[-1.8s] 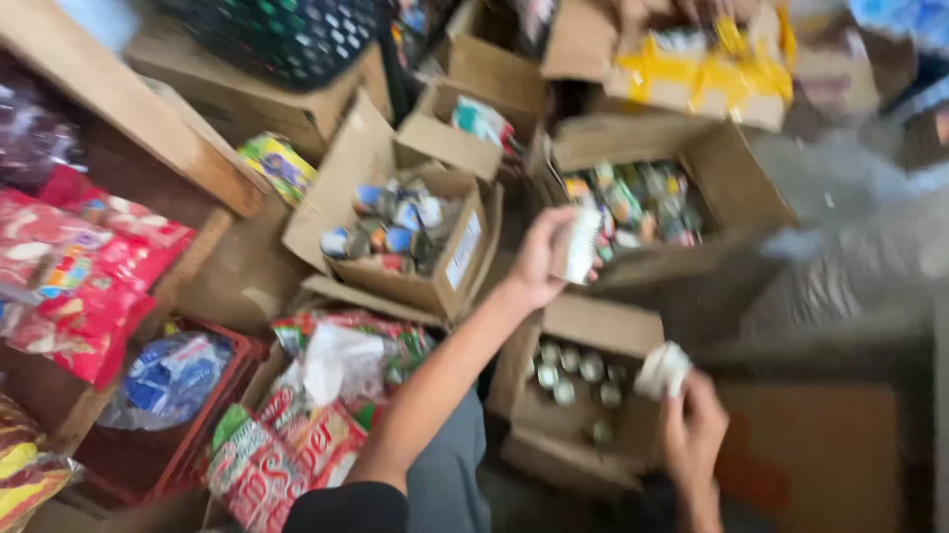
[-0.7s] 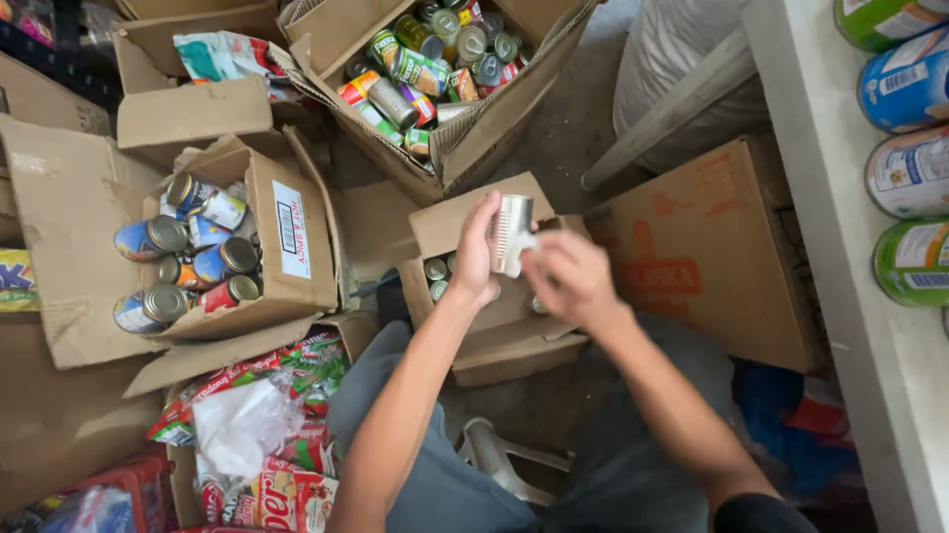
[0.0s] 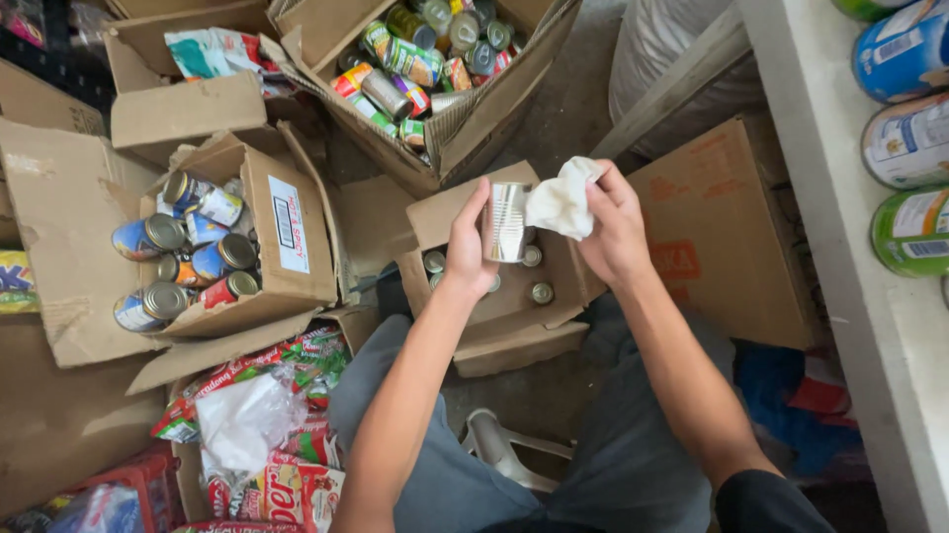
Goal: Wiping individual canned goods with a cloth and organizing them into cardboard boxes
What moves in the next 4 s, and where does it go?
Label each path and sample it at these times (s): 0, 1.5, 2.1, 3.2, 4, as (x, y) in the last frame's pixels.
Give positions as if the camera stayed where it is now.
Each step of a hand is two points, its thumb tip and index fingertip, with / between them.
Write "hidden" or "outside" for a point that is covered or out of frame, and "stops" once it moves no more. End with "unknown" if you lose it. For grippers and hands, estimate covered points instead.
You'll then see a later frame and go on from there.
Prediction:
white wiping cloth: (562, 200) (523, 195) (498, 253) (501, 245) (518, 217)
left hand: (485, 178)/(500, 190) (470, 172)/(496, 176) (466, 174)/(501, 193) (484, 201)/(504, 218) (475, 193)/(505, 212)
right hand: (586, 179)/(580, 175) (523, 223)/(522, 201) (506, 253)/(505, 247) (508, 248)/(513, 257) (523, 227)/(526, 233)

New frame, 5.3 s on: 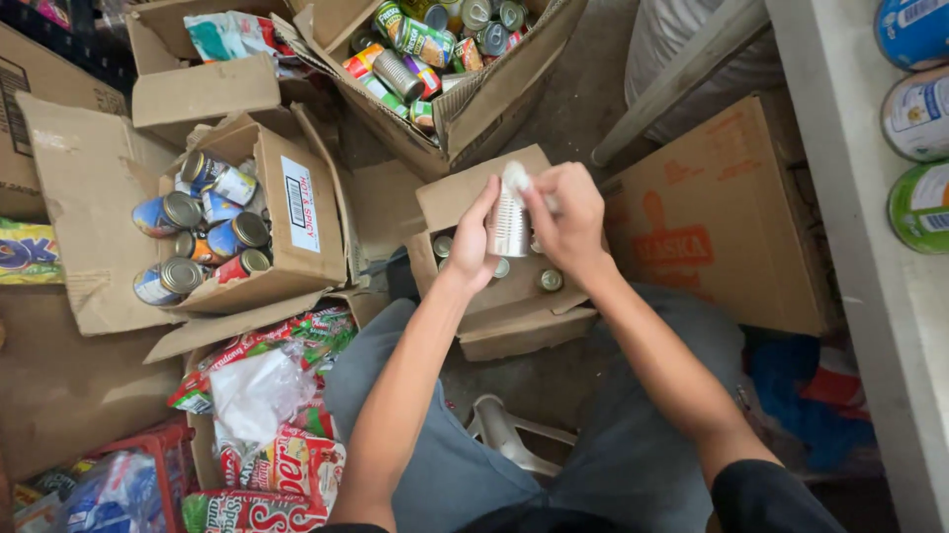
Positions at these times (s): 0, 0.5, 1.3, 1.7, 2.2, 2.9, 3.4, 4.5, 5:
white wiping cloth: (516, 179) (528, 196) (522, 235) (510, 254) (530, 213) (548, 168) (527, 189) (564, 271) (590, 217)
unlabeled ribbed silver can: (509, 219) (501, 217) (506, 210) (505, 205) (506, 207) (519, 214) (529, 231) stops
left hand: (495, 173)/(516, 190) (486, 174)/(504, 190) (499, 166)/(503, 186) (473, 158)/(509, 174) (478, 161)/(508, 175) (504, 174)/(522, 176) (554, 227)/(522, 207) (525, 237)/(514, 215) (536, 229)/(514, 203)
right hand: (520, 185)/(531, 192) (528, 201)/(539, 212) (510, 235)/(517, 244) (508, 247)/(516, 256) (525, 208)/(534, 200) (554, 179)/(554, 188) (540, 203)/(538, 207) (554, 254)/(563, 253) (596, 197)/(597, 181)

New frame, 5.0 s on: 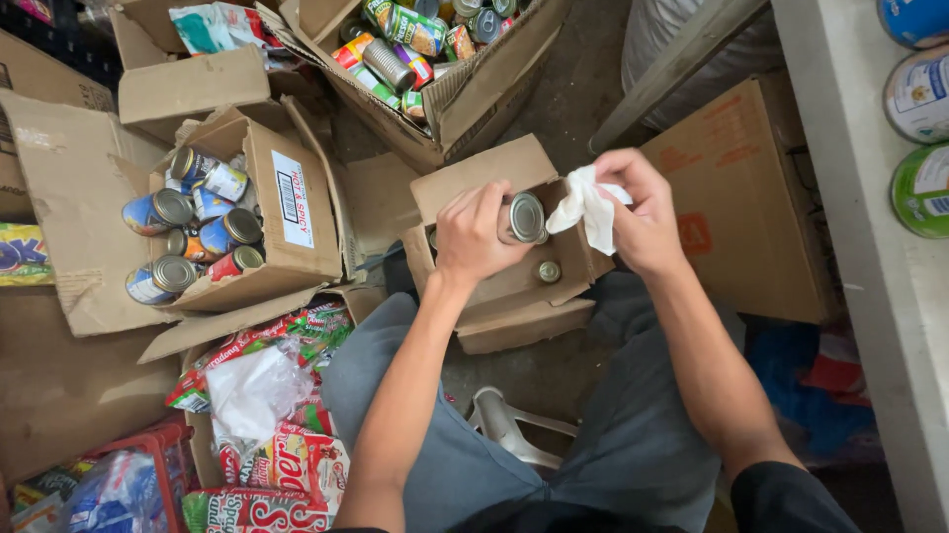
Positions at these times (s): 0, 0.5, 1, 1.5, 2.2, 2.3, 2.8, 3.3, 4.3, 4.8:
white wiping cloth: (587, 207) (522, 233) (536, 212) (537, 236) (538, 247) (539, 220) (536, 242) (556, 182) (508, 208) (527, 200)
unlabeled ribbed silver can: (520, 219) (509, 214) (518, 218) (522, 225) (523, 227) (526, 227) (523, 228) (481, 187) (492, 181) (473, 183)
left hand: (533, 221)/(509, 195) (506, 211)/(504, 191) (528, 223)/(518, 190) (521, 231)/(519, 201) (528, 237)/(519, 206) (523, 230)/(521, 208) (527, 246)/(525, 206) (446, 151)/(484, 171) (483, 156)/(495, 175) (472, 152)/(478, 162)
right hand: (593, 187)/(594, 171) (545, 232)/(518, 208) (532, 236)/(528, 209) (554, 243)/(544, 232) (547, 244)/(540, 236) (552, 223)/(546, 215) (548, 242)/(542, 240) (573, 185)/(570, 174) (505, 213)/(509, 220) (536, 205)/(538, 207)

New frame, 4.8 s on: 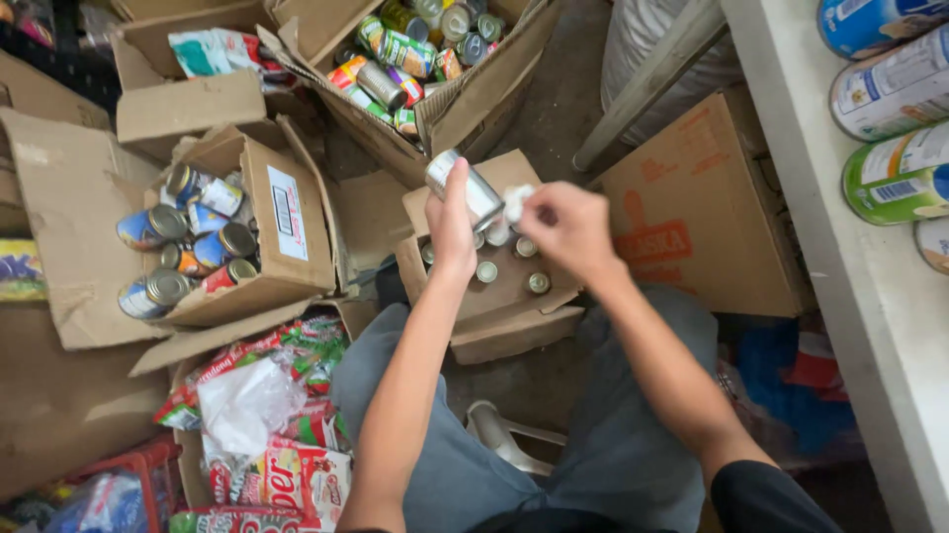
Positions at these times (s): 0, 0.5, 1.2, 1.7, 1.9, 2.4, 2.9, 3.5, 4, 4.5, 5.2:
white wiping cloth: (516, 204) (505, 226) (544, 182) (505, 239) (528, 197) (509, 231) (584, 171) (582, 166) (602, 173) (620, 174) (603, 202)
unlabeled ribbed silver can: (464, 190) (486, 196) (489, 195) (492, 205) (511, 226) (498, 211) (498, 211) (424, 32) (499, 106) (520, 25) (507, 37)
left hand: (464, 160)/(468, 171) (498, 174)/(492, 189) (471, 172)/(485, 169) (477, 177)/(489, 175) (506, 189)/(521, 200) (485, 178)/(500, 195) (517, 229)/(490, 196) (430, 67)/(411, 28) (511, 133)/(495, 103) (513, 27)/(520, 16) (416, 17)/(384, 9)
right hand: (524, 209)/(527, 211) (519, 230)/(517, 227) (561, 180)/(564, 172) (510, 243)/(514, 240) (538, 195)/(538, 202) (522, 236)/(523, 235) (608, 168)/(605, 164) (608, 162)/(602, 161) (627, 170)/(624, 166) (644, 170)/(640, 168) (626, 202)/(620, 194)

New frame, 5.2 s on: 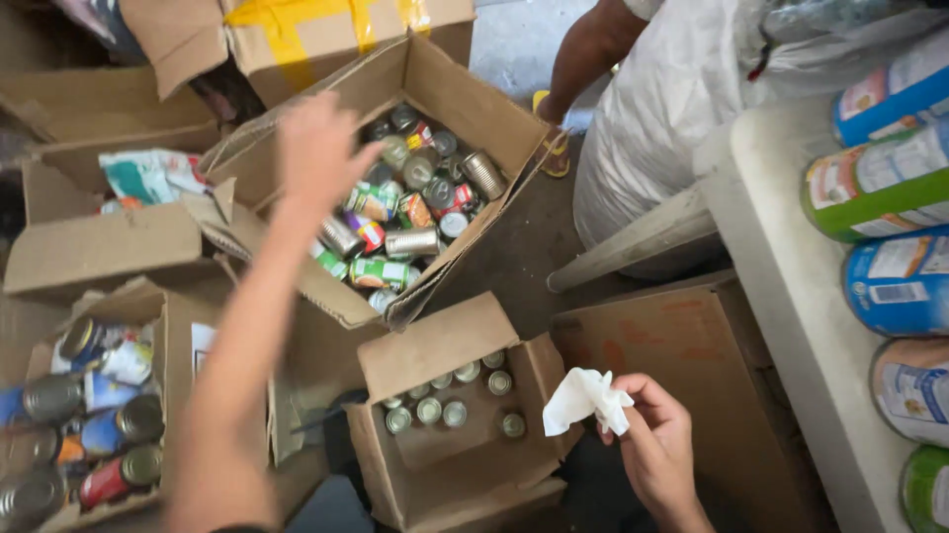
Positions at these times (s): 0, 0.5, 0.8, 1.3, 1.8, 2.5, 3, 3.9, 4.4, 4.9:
white wiping cloth: (586, 401) (572, 393) (549, 377) (488, 367) (485, 374) (459, 434) (459, 477) (482, 464) (483, 469) (487, 451)
small can with white and yellow label: (128, 361) (128, 361) (128, 361) (128, 361) (170, 305) (368, 414) (453, 441) (458, 492) (460, 496) (464, 489)
left hand: (384, 144)/(347, 134) (29, 394)/(12, 395) (113, 393)/(98, 399) (264, 371)/(207, 357) (197, 301)/(149, 302) (341, 383)/(381, 337) (419, 389)/(476, 379) (485, 445)/(480, 429) (474, 449)/(483, 437) (474, 443)/(487, 433)
right hand: (614, 407)/(607, 396) (602, 390)/(595, 381) (576, 369)/(569, 365) (512, 361)/(498, 355) (509, 366)/(495, 359) (485, 447)/(487, 440) (475, 465)/(469, 482) (491, 463)/(488, 443) (489, 465)/(495, 448) (492, 449)/(493, 446)

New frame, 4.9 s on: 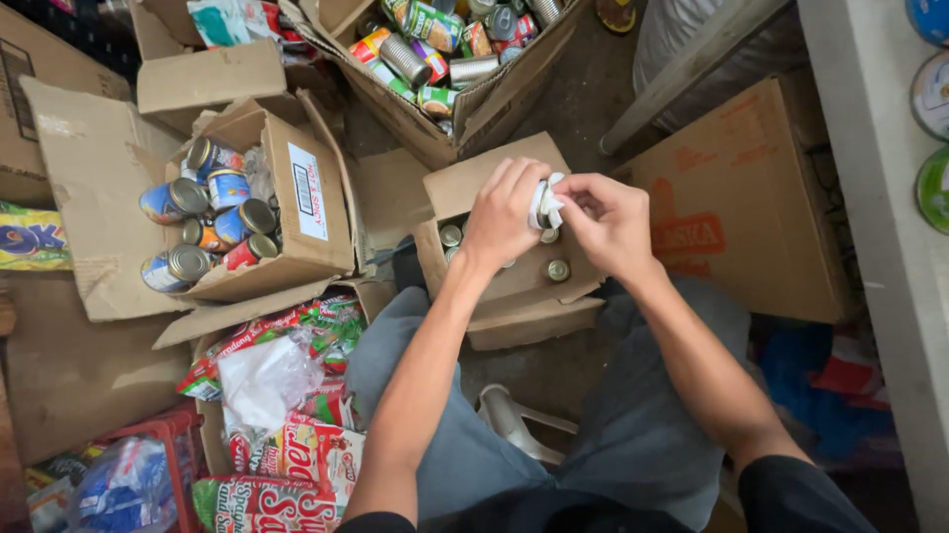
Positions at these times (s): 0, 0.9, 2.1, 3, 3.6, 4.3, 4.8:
white wiping cloth: (550, 201) (559, 189) (574, 147) (554, 182) (590, 165) (552, 179) (552, 187)
small can with white and yellow label: (537, 204) (548, 204) (508, 176) (540, 165) (563, 186) (531, 172) (547, 174)
left hand: (537, 207)/(551, 178) (549, 214)/(557, 179) (503, 147)/(499, 150) (540, 149)/(548, 143) (548, 151)/(569, 152) (530, 152)/(531, 157) (526, 158)/(542, 168)
right hand: (554, 201)/(555, 194) (566, 199)/(562, 189) (601, 181)/(595, 163) (550, 193)/(551, 195) (594, 174)/(595, 169) (536, 207)/(564, 174) (558, 198)/(557, 196)

